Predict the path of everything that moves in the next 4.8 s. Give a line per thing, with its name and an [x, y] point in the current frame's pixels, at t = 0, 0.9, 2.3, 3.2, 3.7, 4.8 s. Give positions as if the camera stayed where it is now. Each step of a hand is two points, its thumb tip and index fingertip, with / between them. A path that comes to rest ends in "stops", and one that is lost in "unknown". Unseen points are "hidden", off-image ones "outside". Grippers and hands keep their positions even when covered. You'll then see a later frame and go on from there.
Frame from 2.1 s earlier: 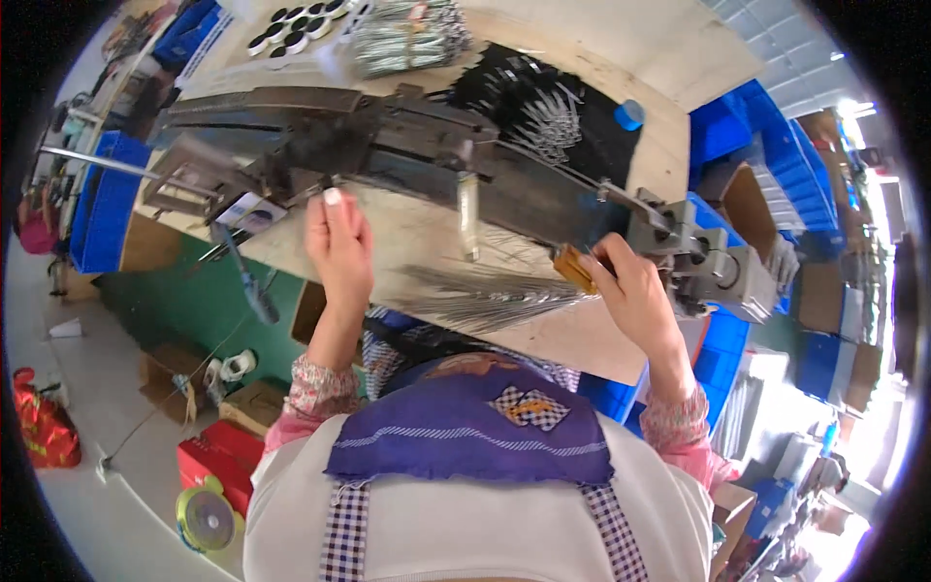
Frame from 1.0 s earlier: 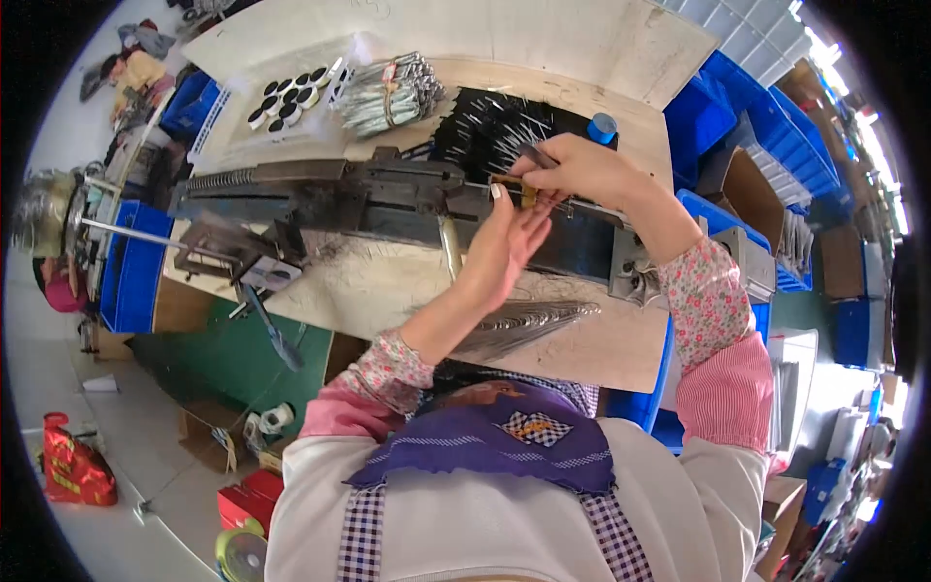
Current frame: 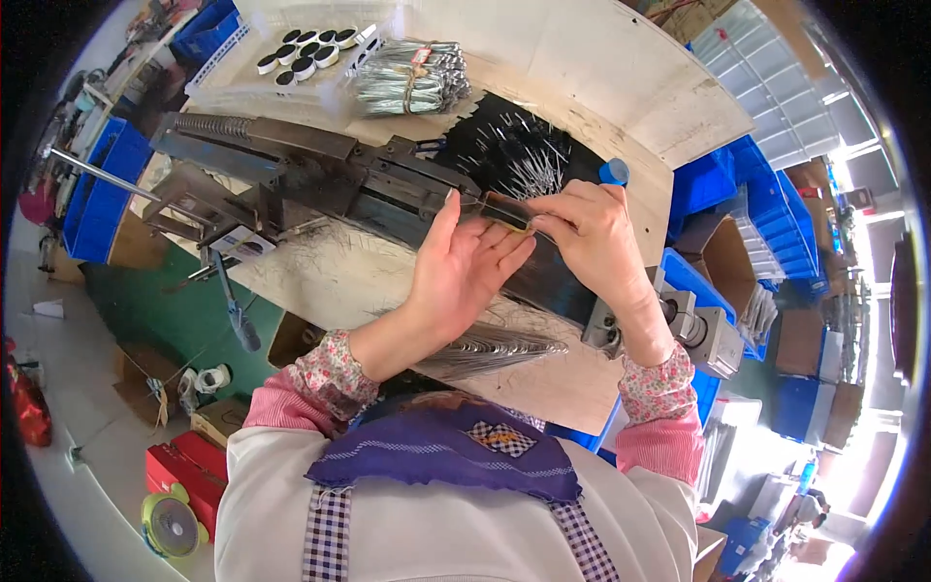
small yellow bristle holder: [505, 217] [503, 212] [506, 258] [506, 258] hidden [500, 256]
flat metal spreading plate: [508, 205] hidden [610, 320] [542, 234] [551, 244] [501, 284]
looped metal brush wire: hidden hidden [553, 301] hidden hidden [541, 224]
left hand: [451, 190]/[521, 207] [450, 181]/[512, 205] [467, 360]/[462, 310] [366, 296]/[389, 301] [509, 242]/[507, 239] [364, 256]/[372, 270]
right hand: [544, 221]/[538, 212] [534, 238]/[537, 219] [575, 305]/[575, 302] [559, 234]/[552, 221] [553, 242]/[559, 236] [514, 266]/[505, 250]

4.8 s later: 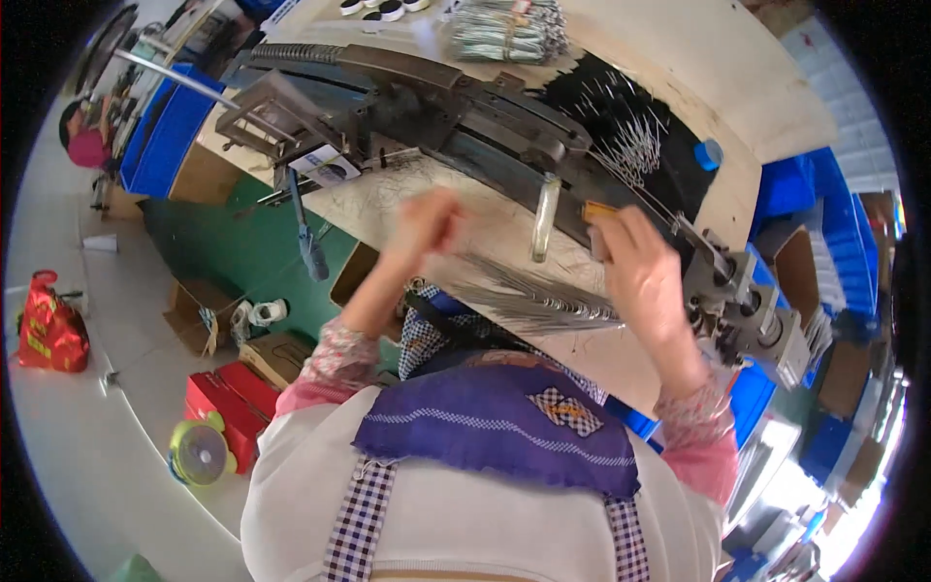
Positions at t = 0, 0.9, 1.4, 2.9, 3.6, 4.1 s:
small yellow bristle holder: [599, 214] [726, 227] [635, 177] [610, 159] [617, 172] [617, 167]
flat metal spreading plate: [598, 243] [765, 248] [670, 156] hidden [619, 159] [652, 153]
left hand: [456, 196]/[461, 212] [632, 191]/[633, 215] [614, 181]/[623, 202] [562, 138]/[626, 167] [560, 135]/[624, 160] [550, 137]/[615, 162]
right hand: [613, 226]/[606, 208] [737, 230]/[734, 214] [649, 172]/[639, 153] [643, 205]/[625, 158] [648, 176]/[638, 162] [659, 168]/[657, 148]

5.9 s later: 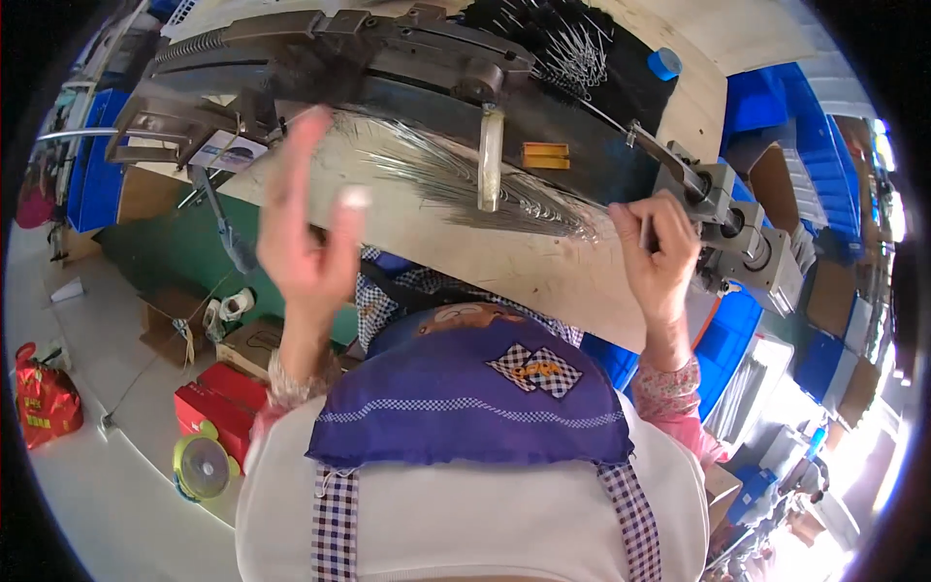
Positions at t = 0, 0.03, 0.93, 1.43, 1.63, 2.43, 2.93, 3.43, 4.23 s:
small yellow bristle holder: [545, 156] [545, 156] [545, 156] [545, 156] [545, 156] [545, 156] [552, 166] [642, 251] [556, 79]
flat metal spreading plate: [650, 233] [657, 234] [576, 150] [628, 131] [586, 107] [522, 72] hidden hidden hidden
silver clamp lever: [490, 160] [490, 160] [362, 97] [354, 104] [354, 104] [460, 126] [474, 152] stops
looped metal brush wire: [596, 112] [596, 112] [553, 105] hidden hidden hidden hidden hidden hidden
looped metal brush wire: [594, 205] [596, 204] [272, 97] [604, 138] [602, 134] [593, 118] [587, 108] stops
left hand: [368, 198]/[316, 128] [422, 219]/[372, 115] [285, 111]/[313, 99] [598, 147]/[589, 154] [538, 95]/[536, 98] [478, 141]/[472, 135] [294, 134]/[315, 136] [574, 106]/[579, 134] [506, 62]/[586, 94]
right hand: [617, 206]/[636, 217] [622, 206]/[640, 215] [606, 144]/[597, 125] [620, 137]/[626, 120] [593, 113]/[587, 99] [528, 89]/[521, 73] [576, 166]/[585, 160] [652, 225]/[653, 213] [574, 73]/[559, 62]

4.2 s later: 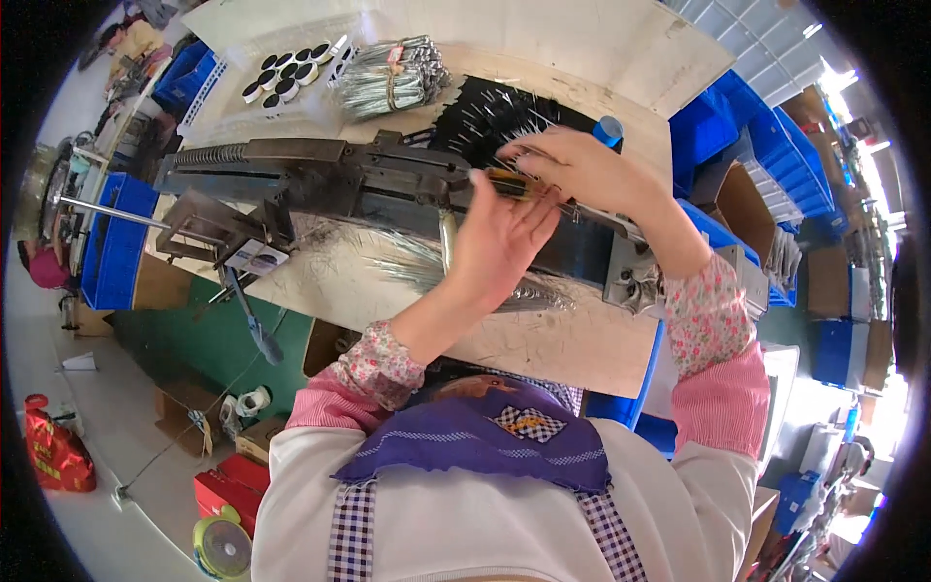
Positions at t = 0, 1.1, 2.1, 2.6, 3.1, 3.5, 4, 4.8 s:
small yellow bristle holder: [509, 180] [498, 191] [526, 225] stops
flat metal spreading plate: hidden [497, 171] [535, 266] [546, 299] [608, 304] [548, 210] [524, 197] [486, 178]
silver clamp lever: [448, 240] [448, 240] [448, 240] [448, 240] [448, 240] [476, 233] [369, 219] [369, 219]
blue-handled cutter lever: [265, 342] [265, 342] [265, 342] [205, 357] [260, 343] stops
looped metal brush wire: [543, 194] [543, 194] [543, 194] [543, 194] [543, 194] [522, 189] hidden hidden
looped metal brush wire: hidden hidden hidden [506, 282] [527, 282] [496, 226] [516, 271] [529, 225]
left hand: [471, 171]/[539, 183] [440, 167]/[506, 169] [513, 227]/[523, 224] [217, 348]/[177, 345] [525, 352]/[530, 304] [497, 257]/[505, 284] [504, 284]/[501, 299] [396, 227]/[433, 241]
right hand: [526, 168]/[514, 160] [530, 168]/[525, 154] [537, 307]/[532, 295] [538, 302]/[541, 287] [562, 287]/[565, 268] [566, 213]/[557, 200] [543, 154]/[550, 150] [487, 185]/[486, 170]

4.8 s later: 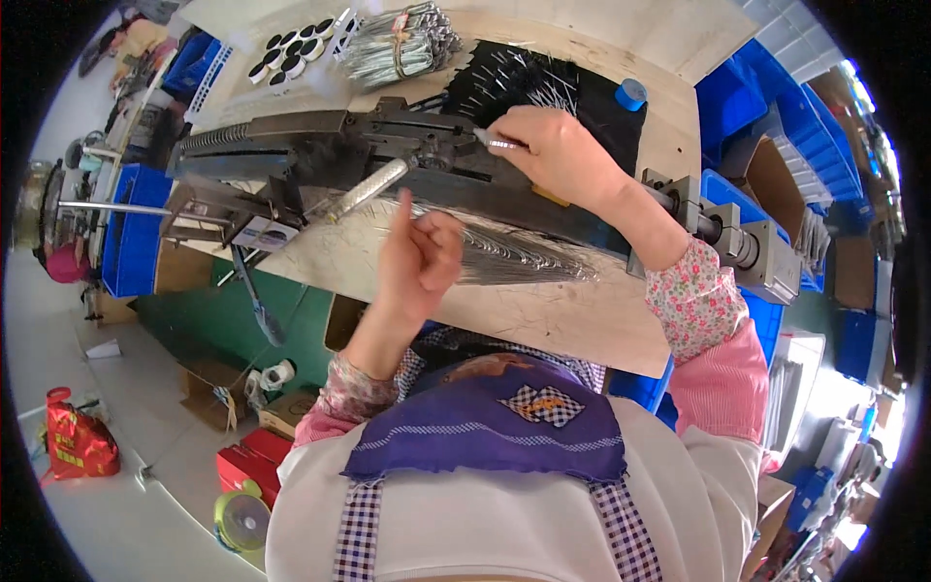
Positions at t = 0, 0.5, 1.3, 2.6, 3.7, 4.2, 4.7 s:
small yellow bristle holder: [550, 195] [550, 195] [550, 195] [556, 213] [550, 127] [553, 152] [511, 139]
flat metal spreading plate: [499, 141] [515, 121] [543, 85] [561, 197] hidden [556, 108] [539, 119]
silver clamp lever: [370, 188] [459, 204] stops
looped metal brush wire: [547, 186] [554, 160] stops
left hand: [406, 194]/[444, 207] [491, 216]/[484, 203] [427, 247]/[433, 229] [324, 204]/[347, 209] [524, 149]/[541, 172] [518, 146]/[555, 171] [446, 137]/[526, 131]
right hand: [500, 148]/[499, 133] [489, 126]/[496, 133] [503, 109]/[509, 128] [563, 209]/[569, 194] [578, 117]/[570, 110] [549, 136]/[534, 130] [549, 155]/[519, 131]

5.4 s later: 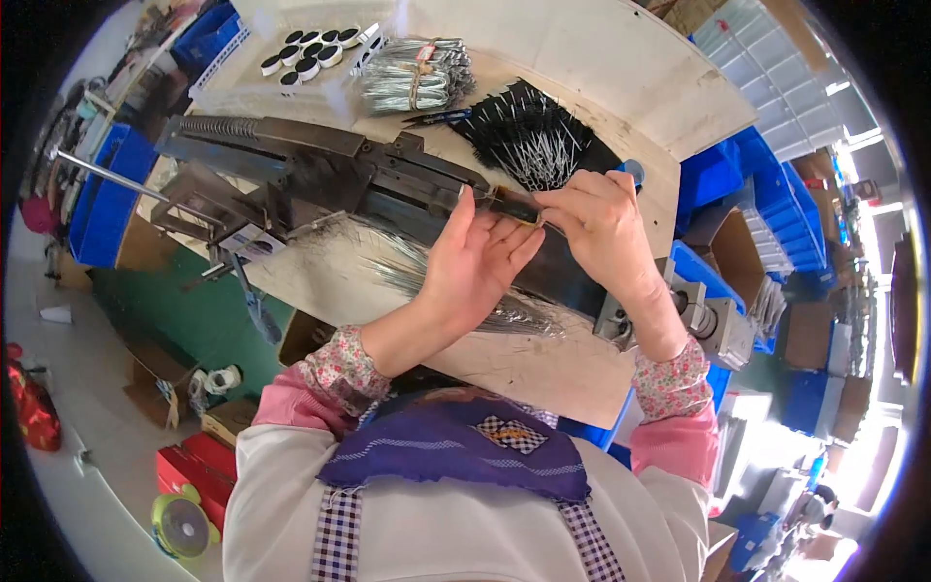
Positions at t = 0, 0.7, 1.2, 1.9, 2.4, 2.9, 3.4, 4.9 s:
small yellow bristle holder: [514, 210] [510, 211] [514, 212] [507, 198] [530, 254] stops
flat metal spreading plate: [518, 198] [516, 199] [520, 197] hidden hidden [581, 333] [636, 337] [549, 216]
blue-handled cutter lever: [263, 320] [263, 320] [263, 320] [263, 320] [263, 320] [189, 331] [259, 353] hidden
looped metal brush wire: hidden hidden hidden hidden hidden [529, 314] [567, 324] [524, 212]
left hand: [464, 185]/[526, 201] [445, 192]/[514, 204] [452, 185]/[523, 200] [464, 178]/[508, 209] [510, 277]/[530, 258] [200, 331]/[158, 317] [525, 368]/[535, 334] [498, 210]/[504, 207]
right hand: [553, 213]/[550, 204] [543, 206]/[539, 197] [546, 208]/[544, 197] [542, 235]/[542, 225] [530, 328]/[525, 322] [557, 332]/[560, 323] [592, 306]/[599, 298] [536, 222]/[540, 205]

